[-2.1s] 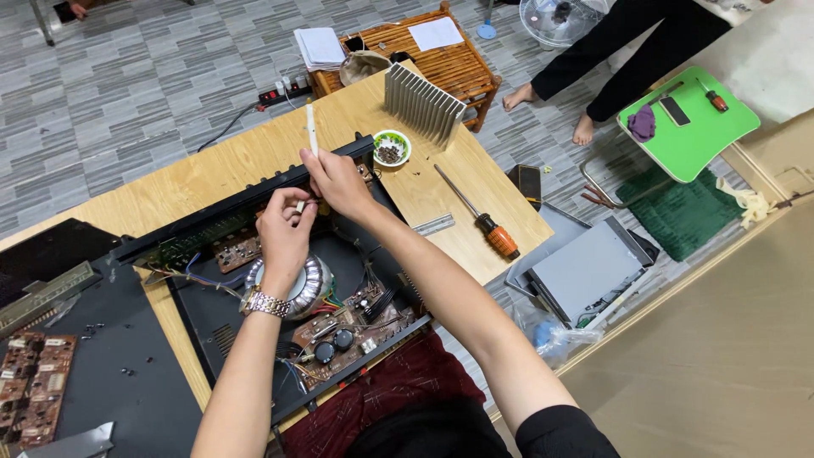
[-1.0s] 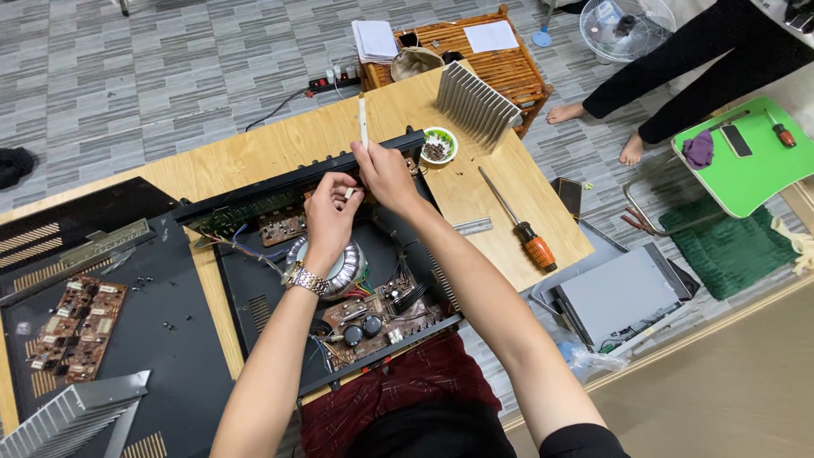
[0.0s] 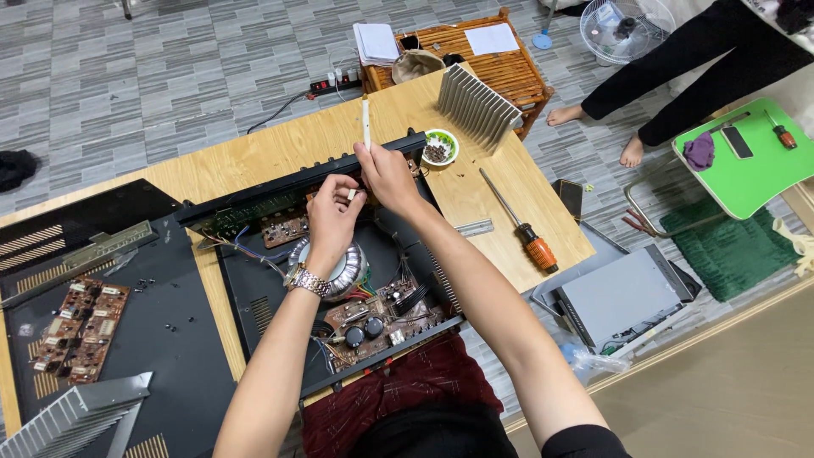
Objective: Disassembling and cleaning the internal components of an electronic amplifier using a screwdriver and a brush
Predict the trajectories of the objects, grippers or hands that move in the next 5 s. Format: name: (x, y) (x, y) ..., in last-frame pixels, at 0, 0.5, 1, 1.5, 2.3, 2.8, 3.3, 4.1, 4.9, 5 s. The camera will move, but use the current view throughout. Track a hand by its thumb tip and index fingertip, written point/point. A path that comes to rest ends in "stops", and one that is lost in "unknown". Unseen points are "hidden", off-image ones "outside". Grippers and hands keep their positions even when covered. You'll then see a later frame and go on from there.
left hand: (361, 196)/(356, 187) (367, 196)/(363, 190) (361, 195)/(358, 191) (370, 201)/(361, 196) (367, 205)/(360, 203) (362, 205)/(355, 203) (360, 203)/(355, 200) (359, 200)/(355, 190) (349, 195)/(351, 184) (349, 194)/(347, 182)

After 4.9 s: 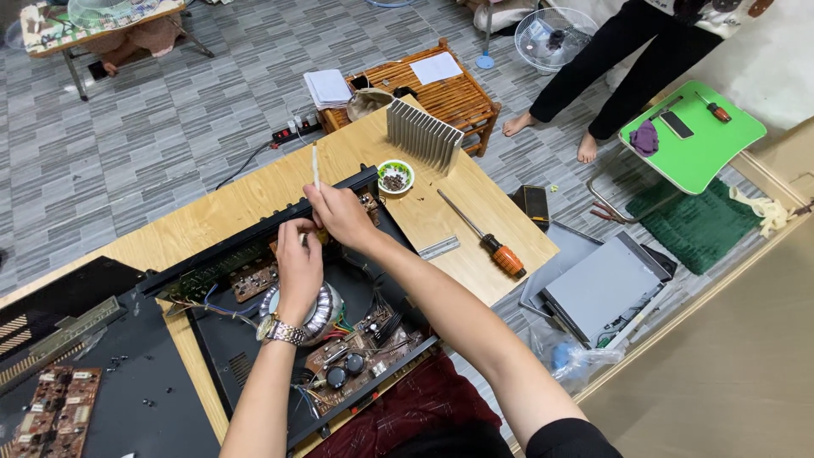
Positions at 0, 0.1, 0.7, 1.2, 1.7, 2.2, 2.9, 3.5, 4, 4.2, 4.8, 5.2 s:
white-handled brush: (317, 184) (317, 186) (325, 180) (330, 176) (338, 174) (349, 167) (345, 169) (341, 172) (345, 164) stops
left hand: (309, 237)/(309, 226) (309, 236)/(305, 225) (306, 232)/(303, 227) (300, 230)/(298, 237) (324, 230)/(321, 227) (310, 237)/(321, 223) (323, 225)/(329, 213) (323, 224)/(326, 221) (325, 225)/(325, 219) (323, 222)/(326, 215) (314, 222)/(322, 216) (322, 224)/(324, 220)
right hand: (306, 188)/(316, 213) (306, 188)/(316, 215) (315, 178)/(314, 208) (323, 166)/(319, 192) (338, 163)/(333, 170) (360, 177)/(360, 174) unknown

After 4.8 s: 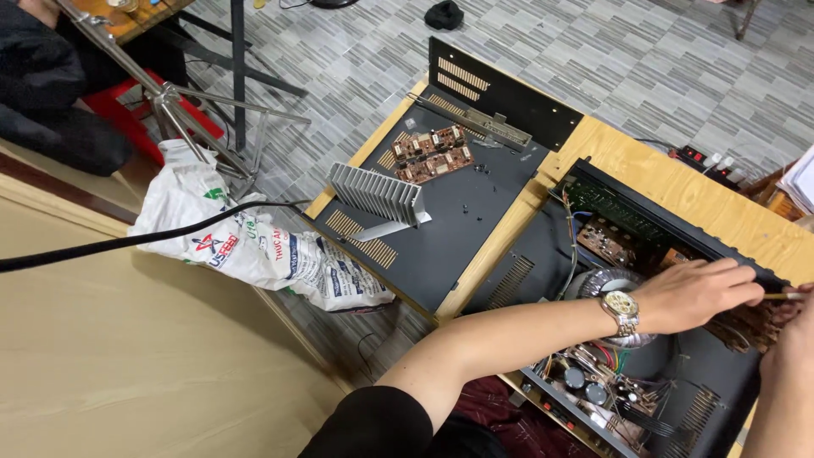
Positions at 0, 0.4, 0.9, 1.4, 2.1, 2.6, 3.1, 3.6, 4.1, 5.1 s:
white-handled brush: (791, 296) outside outside outside outside (809, 276) (805, 260) (805, 284) (780, 289) outside
left hand: (728, 294)/(748, 303) (735, 306)/(741, 306) (751, 309)/(754, 307) (748, 310)/(753, 308) (764, 322)/(754, 315) (706, 290)/(715, 290) (713, 277)/(719, 273) (727, 292)/(730, 285) (725, 288)/(723, 284) (736, 290)/(729, 284)
right hand: (811, 292)/(800, 289) (806, 298)/(791, 311) outside/(805, 292) outside outside/(803, 256) (789, 271)/(771, 284) (813, 256)/(784, 258) outside/(792, 278) (809, 285)/(800, 283) outside

